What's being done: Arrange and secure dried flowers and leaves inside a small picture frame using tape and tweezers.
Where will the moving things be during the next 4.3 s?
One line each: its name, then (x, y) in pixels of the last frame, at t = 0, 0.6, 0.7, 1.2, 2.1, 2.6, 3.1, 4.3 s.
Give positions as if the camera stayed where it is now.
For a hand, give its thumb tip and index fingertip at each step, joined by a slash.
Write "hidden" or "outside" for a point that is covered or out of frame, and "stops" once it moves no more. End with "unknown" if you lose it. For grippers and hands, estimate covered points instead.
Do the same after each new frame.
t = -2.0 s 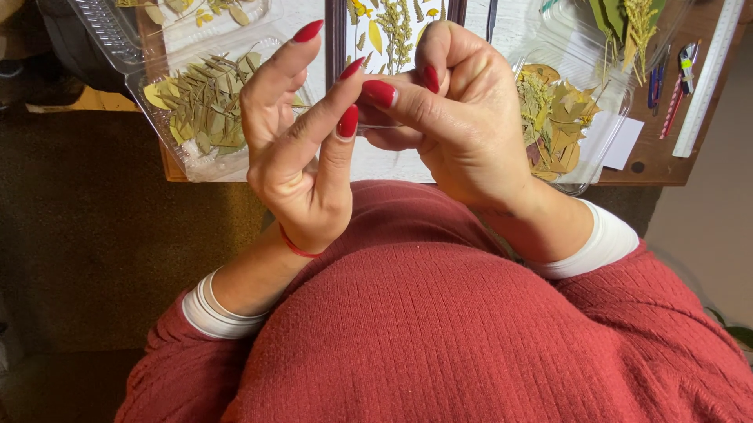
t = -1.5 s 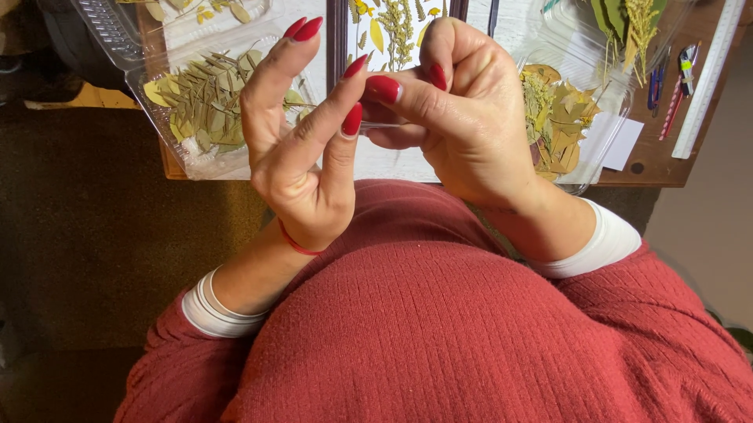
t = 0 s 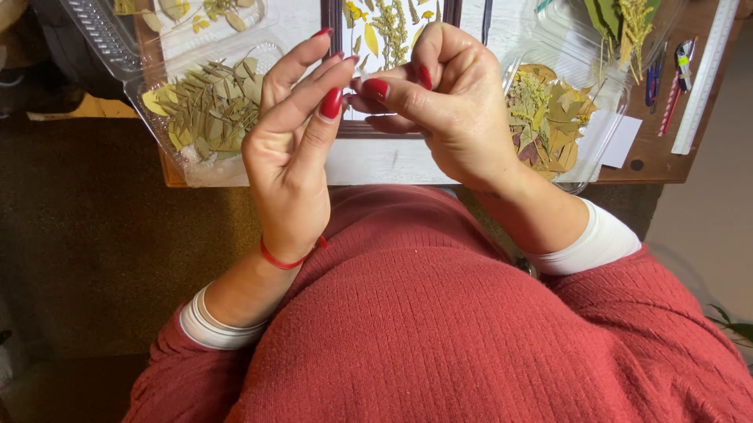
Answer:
metal tweezers: (487, 19) (487, 19) (487, 19) outside (416, 4) outside outside (412, 95)
small dried fern leaf: hidden (375, 91) (375, 91) (375, 91) (375, 91) (375, 91) (375, 91) (382, 146)
left hand: (334, 105)/(348, 81) (331, 154)/(334, 111) (317, 159)/(321, 119) (295, 137)/(298, 107) (297, 106)/(312, 85) (315, 120)/(327, 98) (316, 124)/(328, 104) (322, 128)/(347, 101)
right hand: (385, 78)/(431, 77) outside outside (491, 5)/outside (444, 38)/(447, 27) (404, 33)/(411, 14) (395, 32)/(408, 5) (412, 122)/(425, 108)

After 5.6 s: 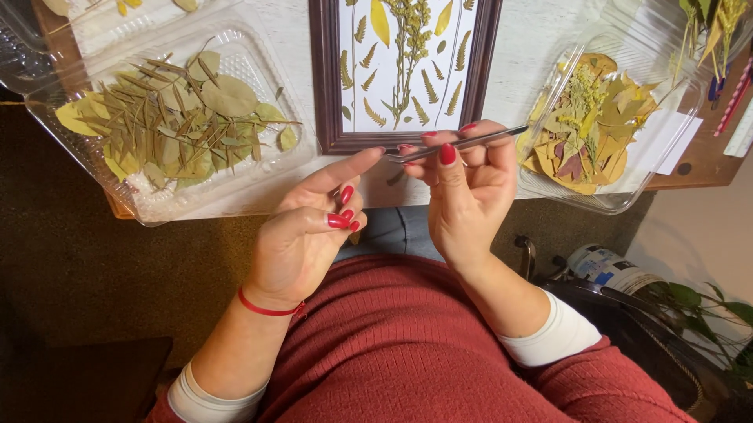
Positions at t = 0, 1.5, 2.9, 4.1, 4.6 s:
metal tweezers: (459, 143) (457, 133) (437, 130) (446, 92) (438, 57)
small piece of clear tape: (384, 152) (380, 147) (373, 133) hidden hidden
left hand: (329, 219)/(375, 158) (332, 221)/(373, 155) (330, 217)/(369, 141) (338, 206)/(343, 134) (363, 176)/(353, 140)
right hand: (449, 148)/(463, 131) (449, 136)/(467, 121) (423, 132)/(436, 124) (432, 94)/(442, 89) (421, 64)/(431, 55)

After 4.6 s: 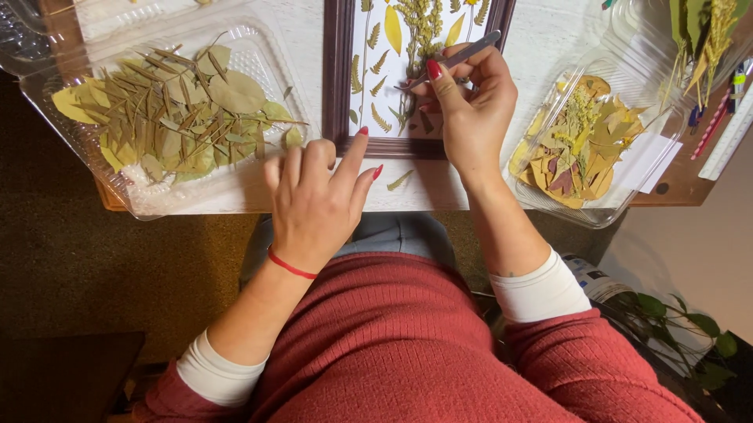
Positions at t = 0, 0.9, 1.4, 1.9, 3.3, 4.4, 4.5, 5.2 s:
metal tweezers: (452, 60) (443, 74) (444, 73) (444, 73) (436, 87) (457, 169) (453, 169) (474, 81)
small dried fern leaf: (400, 180) (400, 180) (400, 180) (400, 180) (400, 180) (400, 180) (407, 178) (408, 107)
left hand: (370, 173)/(363, 136) (394, 158)/(378, 111) (397, 155)/(381, 105) (396, 157)/(383, 103) (393, 159)/(383, 106) (387, 224)/(389, 193) (386, 225)/(390, 193) (390, 196)/(385, 159)
right hand: (435, 66)/(444, 58) (430, 76)/(441, 67) (433, 75)/(443, 68) (430, 76)/(441, 69) (425, 89)/(434, 86) (450, 172)/(462, 162) (445, 172)/(457, 163) (464, 85)/(477, 72)

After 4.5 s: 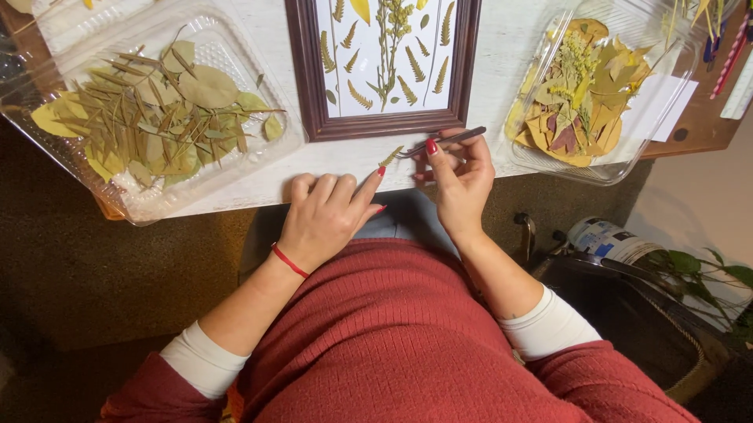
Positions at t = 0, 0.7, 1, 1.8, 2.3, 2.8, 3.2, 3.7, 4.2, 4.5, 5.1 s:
metal tweezers: (442, 142) (450, 43) (433, 30) (422, 28) (420, 27) (473, 25) (387, 107) (382, 101) (382, 96) (424, 87) (513, 69)
small dried fern leaf: (391, 156) (379, 78) (365, 71) (364, 71) (365, 69) (367, 67) (370, 65) (376, 54) stops
left hand: (378, 207)/(377, 174) (375, 176)/(364, 138) (373, 159)/(349, 114) (388, 160)/(352, 88) (388, 159)/(352, 83) (383, 161)/(353, 86) (384, 160)/(353, 88) (377, 160)/(352, 87) (381, 160)/(352, 92) (385, 174)/(349, 114) (358, 340)/(352, 291)
right hand: (435, 146)/(446, 135) (440, 48)/(452, 32) (418, 36)/(430, 22) (405, 38)/(415, 28) (404, 36)/(413, 29) (451, 31)/(451, 31) (377, 120)/(380, 90) (367, 115)/(372, 70) (374, 108)/(378, 65) (371, 121)/(379, 97) (375, 123)/(376, 90)

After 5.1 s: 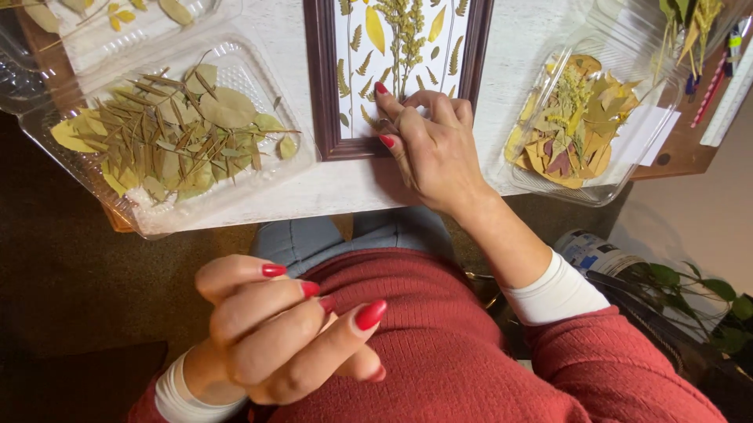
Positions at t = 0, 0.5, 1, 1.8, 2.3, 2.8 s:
metal tweezers: (520, 91) (593, 79) (573, 88) (578, 107) (573, 111) (595, 92)
left hand: (374, 347)/(371, 301) (373, 171)/(354, 128) (414, 151)/(401, 67) (423, 148)/(407, 46) (425, 149)/(411, 44) (398, 186)/(354, 87)
right hand: (387, 137)/(388, 106) (616, 56)/(580, 80) (614, 45)/(574, 68) (615, 67)/(574, 87) (609, 72)/(568, 92) (650, 58)/(613, 72)

